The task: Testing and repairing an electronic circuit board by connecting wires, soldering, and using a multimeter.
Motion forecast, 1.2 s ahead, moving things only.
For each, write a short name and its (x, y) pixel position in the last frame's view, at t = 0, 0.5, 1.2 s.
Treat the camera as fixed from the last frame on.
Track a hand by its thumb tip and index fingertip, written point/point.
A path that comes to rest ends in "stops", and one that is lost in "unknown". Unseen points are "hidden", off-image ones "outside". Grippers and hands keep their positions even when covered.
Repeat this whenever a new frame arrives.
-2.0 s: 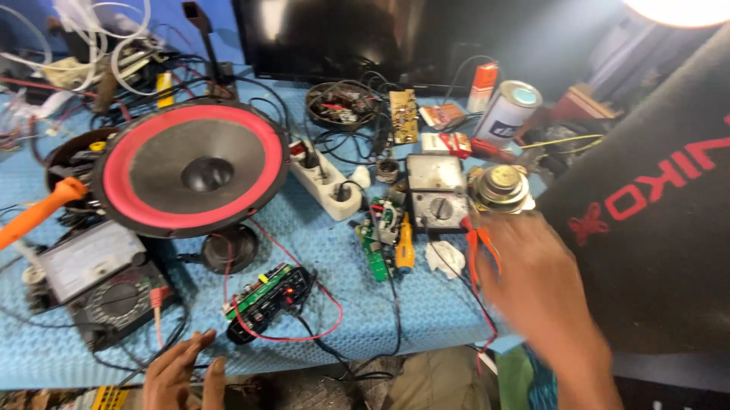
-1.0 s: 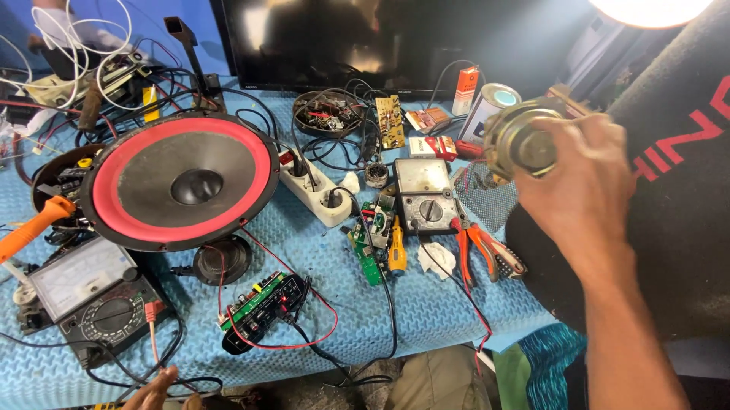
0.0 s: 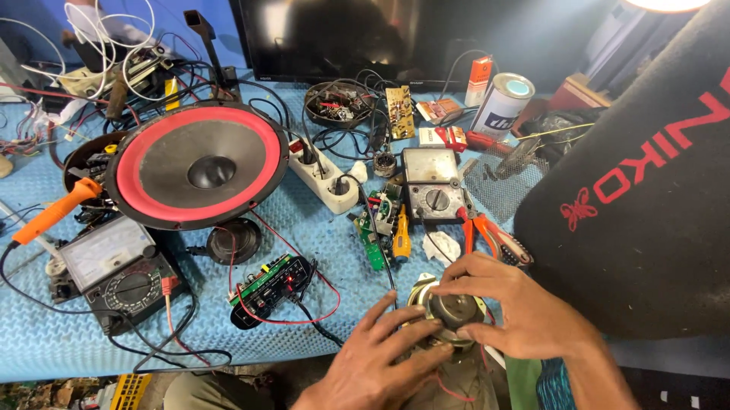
small brass-coloured metal speaker: (451, 311) (438, 293) (439, 285)
left hand: (434, 369)/(452, 347) (454, 350)/(466, 334) (428, 338)/(438, 327)
right hand: (458, 331)/(431, 296) (447, 308)/(420, 279) (452, 297)/(421, 274)

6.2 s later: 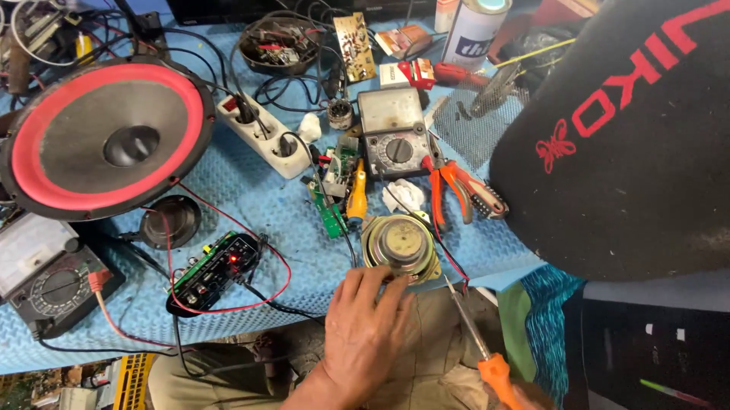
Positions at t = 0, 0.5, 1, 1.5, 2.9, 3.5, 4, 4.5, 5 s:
small brass-coloured metal speaker: (401, 246) (385, 255) (382, 247) (381, 245) (382, 243) (379, 244) (377, 257) stops
orange-handled soldering iron: hidden (488, 368) (472, 350) (470, 341) (476, 321) (476, 318) (493, 369) (459, 372) (449, 363)
left hand: (413, 297)/(407, 280) (380, 300)/(389, 286) (377, 279)/(378, 267) (374, 271)/(376, 261) (372, 260)/(376, 257) (365, 259)/(371, 258) (357, 295)/(365, 287) (354, 296)/(352, 285) (353, 293)/(352, 283)

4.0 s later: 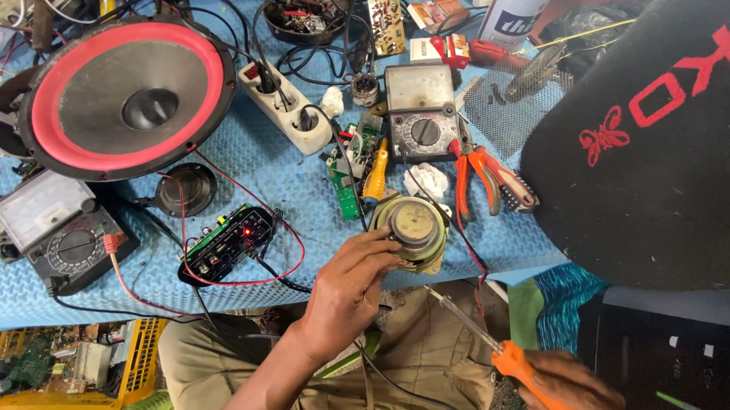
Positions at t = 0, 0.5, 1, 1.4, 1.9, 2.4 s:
orange-handled soldering iron: (512, 362) (478, 359) (467, 348) (463, 341) stops
left hand: (388, 265)/(398, 259) (384, 266)/(384, 255) (383, 264)/(383, 253) (381, 263)/(381, 250) stops
right hand: outside/(531, 369) (484, 405)/(491, 369) (474, 391)/(480, 350) (467, 383)/(474, 350) stops

